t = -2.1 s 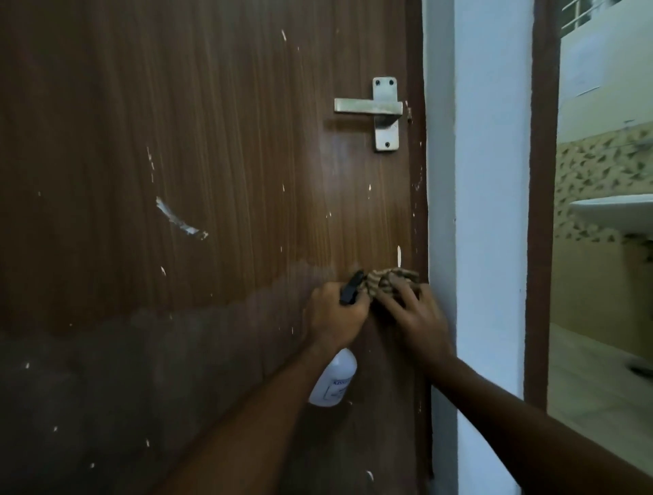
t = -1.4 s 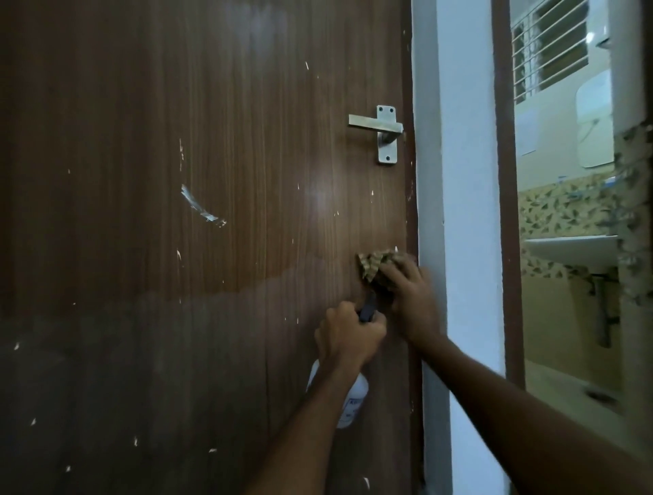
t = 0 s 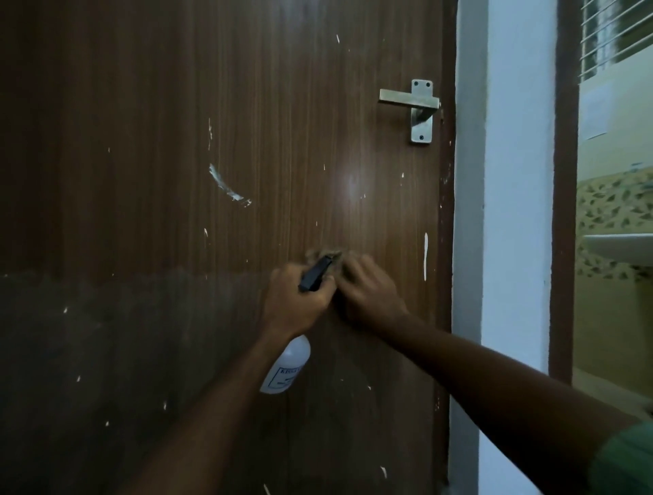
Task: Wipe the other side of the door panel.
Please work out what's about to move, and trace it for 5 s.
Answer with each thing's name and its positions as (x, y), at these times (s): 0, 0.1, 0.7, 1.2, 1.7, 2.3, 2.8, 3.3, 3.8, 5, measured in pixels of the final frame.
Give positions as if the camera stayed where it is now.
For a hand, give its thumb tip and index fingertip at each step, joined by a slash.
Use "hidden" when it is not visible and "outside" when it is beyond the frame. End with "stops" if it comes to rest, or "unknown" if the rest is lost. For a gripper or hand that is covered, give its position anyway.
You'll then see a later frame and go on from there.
white spray bottle with black nozzle: (291, 357) (267, 364) (212, 372) (170, 394) (131, 404) (67, 403) (23, 426) outside outside outside
brown checked cloth: (335, 264) (317, 301) (305, 229) (269, 233) (203, 291) (165, 289) (154, 256) (104, 279) (67, 351) outside
left hand: (332, 275)/(320, 293) (308, 281)/(297, 302) (257, 288)/(243, 310) (217, 305)/(205, 327) (180, 314)/(173, 332) (135, 302)/(134, 317) (92, 326)/(75, 346) (54, 337)/(34, 361) (29, 339)/(14, 363) outside
right hand: (333, 285)/(328, 265) (331, 315)/(309, 305) (314, 252)/(308, 226) (273, 271)/(269, 237) (220, 318)/(197, 293) (195, 305)/(163, 281) (173, 285)/(168, 261) (121, 319)/(110, 284) (81, 365)/(48, 345) (36, 312)/outside

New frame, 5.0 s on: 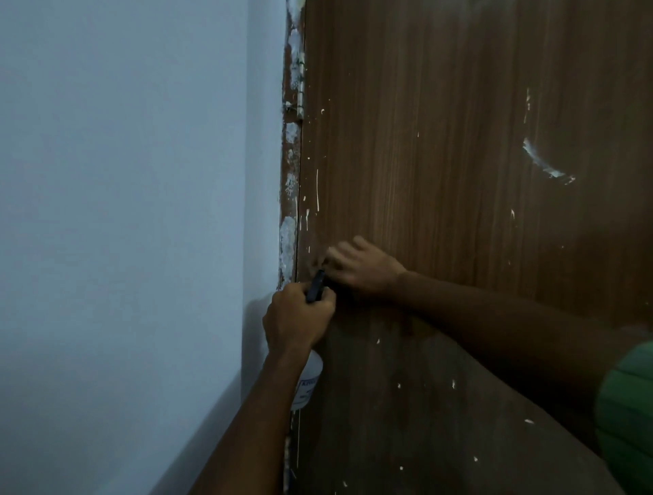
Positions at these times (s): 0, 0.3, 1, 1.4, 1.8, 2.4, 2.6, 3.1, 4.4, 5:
white spray bottle with black nozzle: (309, 373) (294, 370) (294, 365) (292, 369) (290, 391) (298, 431) (301, 423) (303, 436) (372, 440) (404, 424)
brown checked cloth: (324, 265) (317, 260) (300, 246) (301, 229) (295, 286) (303, 299) (306, 303) (312, 314) (408, 312) (440, 370)
left hand: (326, 286)/(320, 308) (311, 279)/(308, 299) (304, 274)/(306, 298) (306, 282)/(306, 302) (294, 298)/(299, 318) (305, 337)/(305, 355) (308, 328)/(306, 346) (307, 340)/(308, 359) (391, 352)/(393, 366) (428, 340)/(426, 353)
right hand: (349, 280)/(326, 260) (341, 310)/(315, 298) (325, 259)/(307, 240) (324, 248)/(310, 226) (321, 305)/(295, 292) (316, 355)/(300, 332) (315, 352)/(301, 335) (333, 344)/(321, 314) (424, 337)/(424, 309) (455, 399)/(450, 363)

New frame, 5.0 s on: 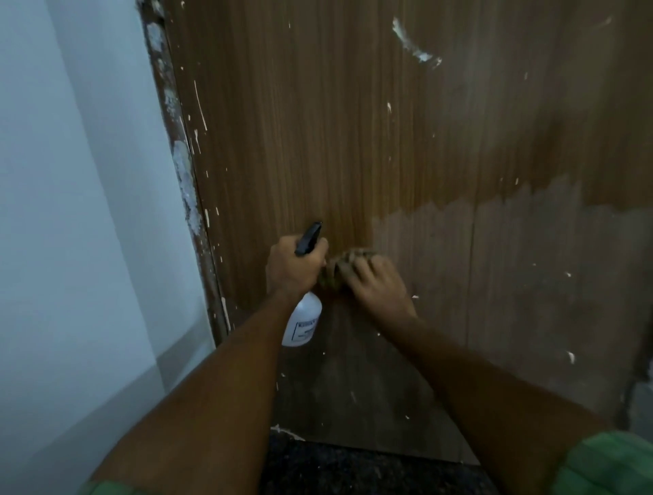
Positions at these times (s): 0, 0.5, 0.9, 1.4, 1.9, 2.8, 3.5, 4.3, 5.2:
white spray bottle with black nozzle: (304, 313) (323, 313) (341, 310) (367, 311) (413, 314) (455, 280) (501, 286) (544, 298) (571, 332)
brown checked cloth: (342, 267) (372, 288) (387, 268) (423, 288) (446, 284) (492, 257) (548, 184) (615, 169) (646, 196)
left hand: (322, 241)/(322, 253) (346, 243)/(346, 256) (370, 243)/(368, 254) (396, 244)/(394, 253) (437, 237)/(437, 250) (486, 201)/(490, 217) (542, 204)/(545, 221) (588, 221)/(594, 238) (624, 258)/(621, 277)
right hand: (357, 289)/(348, 259) (388, 293)/(378, 278) (404, 292)/(398, 261) (447, 312)/(433, 282) (472, 307)/(456, 275) (502, 286)/(497, 244) (558, 219)/(566, 177) (630, 200)/(642, 165) outside

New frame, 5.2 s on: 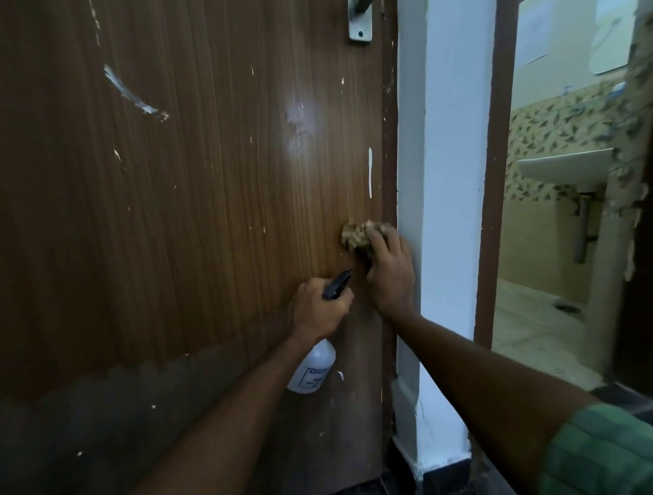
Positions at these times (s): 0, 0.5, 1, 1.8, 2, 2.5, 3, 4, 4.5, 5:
white spray bottle with black nozzle: (315, 361) (306, 404) (292, 409) (239, 418) (230, 423) (183, 439) (138, 459) (68, 489) outside outside
brown checked cloth: (359, 238) (359, 274) (355, 291) (301, 318) (292, 339) (261, 350) (227, 392) (174, 433) (141, 426) (106, 379)
left hand: (345, 290)/(345, 305) (344, 331)/(332, 350) (326, 337)/(315, 355) (280, 333)/(264, 357) (270, 335)/(252, 360) (231, 338)/(218, 367) (193, 355)/(181, 382) (130, 378)/(119, 400) (105, 395)/(92, 411) (70, 407)/(51, 428)
right hand: (377, 260)/(372, 231) (367, 297)/(370, 269) (372, 316)/(367, 287) (315, 347)/(306, 313) (310, 369)/(293, 338) (285, 375)/(258, 345) (260, 404)/(226, 384) (215, 430)/(183, 417) (177, 428)/(144, 408) (122, 418)/(107, 380)

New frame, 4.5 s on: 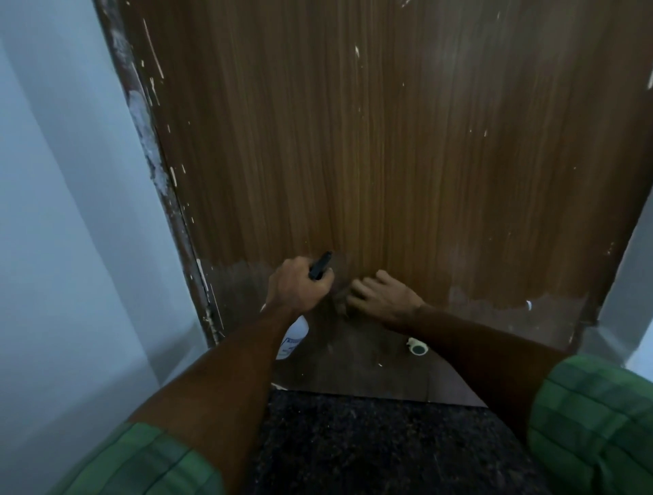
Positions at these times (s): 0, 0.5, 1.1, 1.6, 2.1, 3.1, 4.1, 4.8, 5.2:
white spray bottle with black nozzle: (294, 333) (274, 336) (268, 367) (237, 360) (212, 367) (199, 374) (197, 384) (206, 410) (210, 412)
brown checked cloth: (344, 302) (322, 261) (277, 203) (281, 254) (251, 245) (222, 297) (195, 281) (212, 297) (225, 328)
left hand: (330, 271)/(323, 280) (310, 273)/(301, 285) (288, 298)/(274, 302) (264, 293)/(254, 302) (235, 297)/(222, 304) (215, 298)/(212, 314) (198, 308)/(207, 323) (213, 335)/(219, 348) (219, 341)/(224, 354)
right hand: (370, 311)/(346, 289) (333, 293)/(324, 262) (292, 231)/(285, 200) (297, 285)/(288, 250) (266, 278)/(261, 249) (237, 312)/(221, 294) (213, 298)/(205, 278) (225, 319)/(216, 294) (234, 347)/(223, 322)

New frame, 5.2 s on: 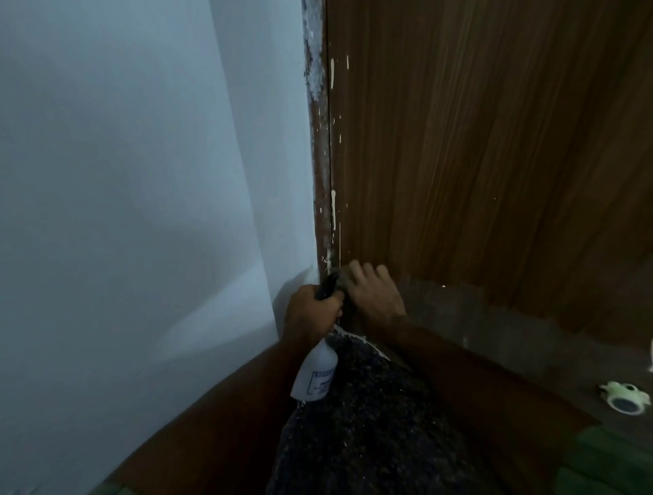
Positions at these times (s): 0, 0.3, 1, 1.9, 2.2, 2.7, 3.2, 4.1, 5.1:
white spray bottle with black nozzle: (317, 366) (320, 363) (334, 370) (379, 375) (381, 375) (414, 378) (447, 410) (492, 399) (516, 426)
brown checked cloth: (344, 278) (354, 300) (388, 253) (443, 298) (477, 275) (496, 311) (588, 322) (597, 362) (595, 397)
left hand: (338, 292)/(342, 308) (343, 290)/(346, 305) (378, 304)/(374, 316) (438, 320)/(425, 332) (439, 320)/(425, 333) (479, 330)/(465, 341) (523, 378)/(496, 383) (582, 366)/(561, 372) (619, 385)/(586, 388)
right hand: (349, 301)/(343, 270) (368, 315)/(364, 305) (408, 289)/(400, 248) (469, 324)/(458, 294) (499, 323)/(493, 275) (528, 337)/(514, 304) (623, 366)/(623, 310) (622, 400)/(604, 352) (622, 416)/(596, 397)

